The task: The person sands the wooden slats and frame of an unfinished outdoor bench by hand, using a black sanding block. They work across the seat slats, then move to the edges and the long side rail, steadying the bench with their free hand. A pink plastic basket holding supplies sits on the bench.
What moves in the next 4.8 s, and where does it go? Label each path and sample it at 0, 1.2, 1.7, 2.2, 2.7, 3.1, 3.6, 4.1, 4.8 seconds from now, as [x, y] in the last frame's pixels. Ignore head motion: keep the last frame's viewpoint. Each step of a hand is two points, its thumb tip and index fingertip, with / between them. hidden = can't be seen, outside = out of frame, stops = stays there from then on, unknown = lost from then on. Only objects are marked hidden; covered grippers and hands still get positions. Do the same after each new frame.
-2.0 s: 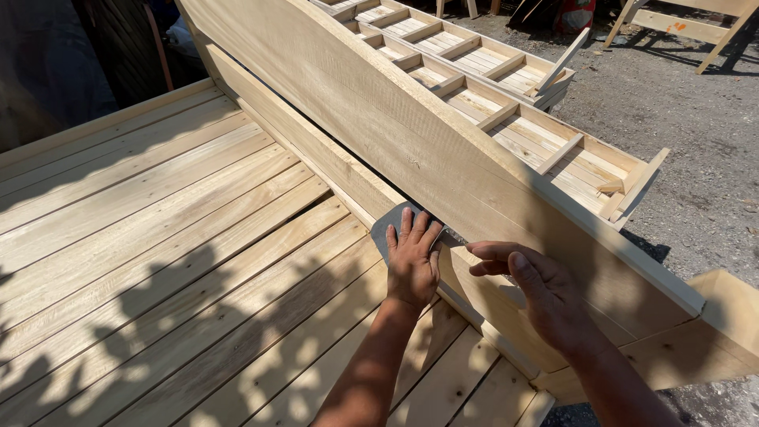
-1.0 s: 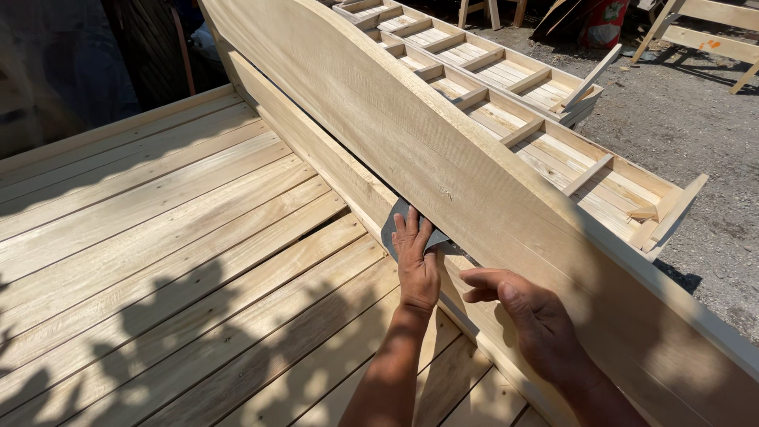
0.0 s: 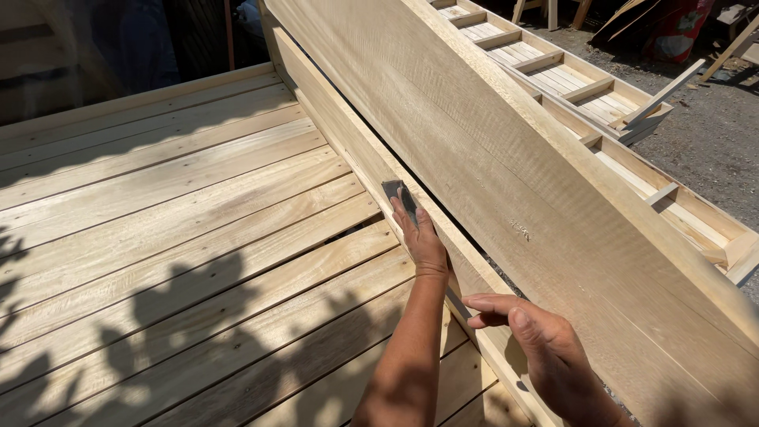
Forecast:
dark gray sandpaper sheet: [400, 197] [387, 193] [388, 179] [400, 184] [398, 179] [454, 244] [451, 248] [445, 245] [428, 242]
left hand: [420, 203]/[395, 189] [411, 203]/[391, 180] [420, 189]/[384, 173] [418, 196]/[391, 180] [416, 189]/[387, 173] [481, 270]/[442, 233] [477, 262]/[443, 231] [466, 262]/[436, 236] [439, 245]/[416, 229]
right hand: [519, 309]/[475, 305] [507, 313]/[464, 312] [502, 311]/[461, 309] [503, 299]/[458, 298] [506, 296]/[460, 296] [509, 298]/[462, 297] [516, 300]/[464, 299] [513, 303]/[463, 305] [517, 306]/[469, 309]

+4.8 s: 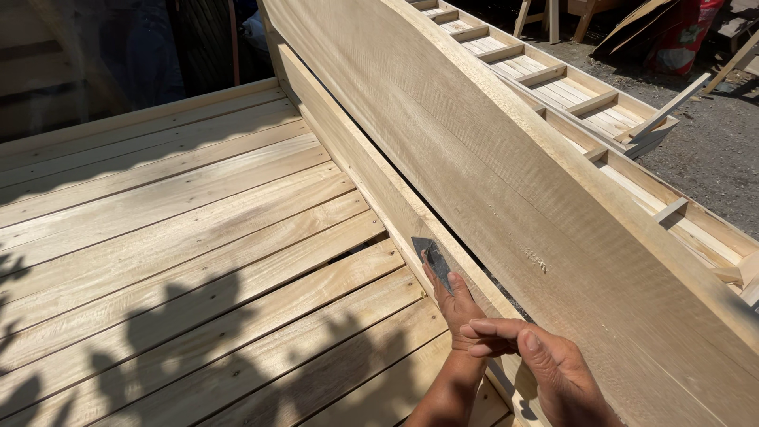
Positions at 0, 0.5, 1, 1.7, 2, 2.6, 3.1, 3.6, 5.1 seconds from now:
dark gray sandpaper sheet: [433, 260] [451, 262] [435, 264] [545, 383] [510, 347] [554, 397] [556, 398] outside [485, 405]
left hand: [444, 262]/[421, 245] [474, 286]/[444, 259] [481, 288]/[484, 262] outside [582, 404]/[576, 373] outside outside outside outside/[552, 423]
right hand: [527, 330]/[477, 332] [539, 330]/[482, 326] [558, 332]/[496, 325] outside/[611, 347] outside/[663, 390] outside/[699, 412] outside/[694, 418] outside/[688, 420] [723, 397]/[589, 398]

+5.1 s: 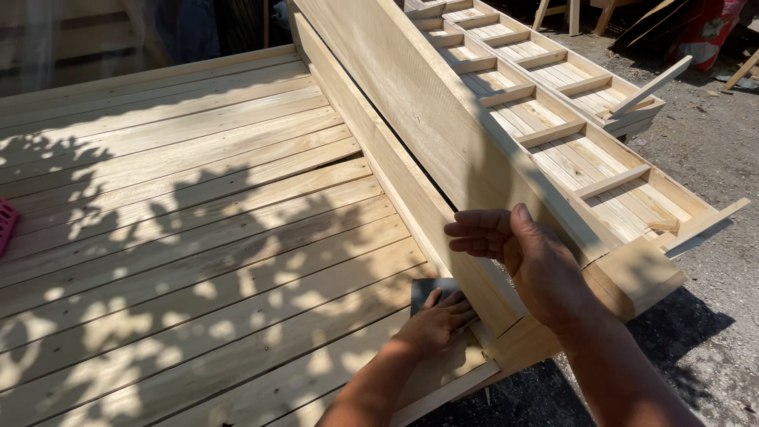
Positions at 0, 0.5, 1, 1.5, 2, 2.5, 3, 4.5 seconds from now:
dark gray sandpaper sheet: [432, 295] [413, 275] [407, 257] [393, 229] [383, 210] [374, 189] [377, 188] [389, 205]
left hand: [463, 333]/[481, 310] [448, 301]/[459, 272] [448, 291]/[451, 268] [422, 251]/[436, 223] [416, 230]/[425, 205] [407, 201]/[412, 184] [405, 197]/[414, 183] [422, 221]/[429, 204]
right hand: [521, 205]/[458, 222] [501, 224]/[450, 240] [469, 236]/[438, 249] [454, 220]/[429, 231] [424, 203]/[401, 212] [433, 183]/[417, 200] [427, 180]/[413, 199] [429, 187]/[407, 203]

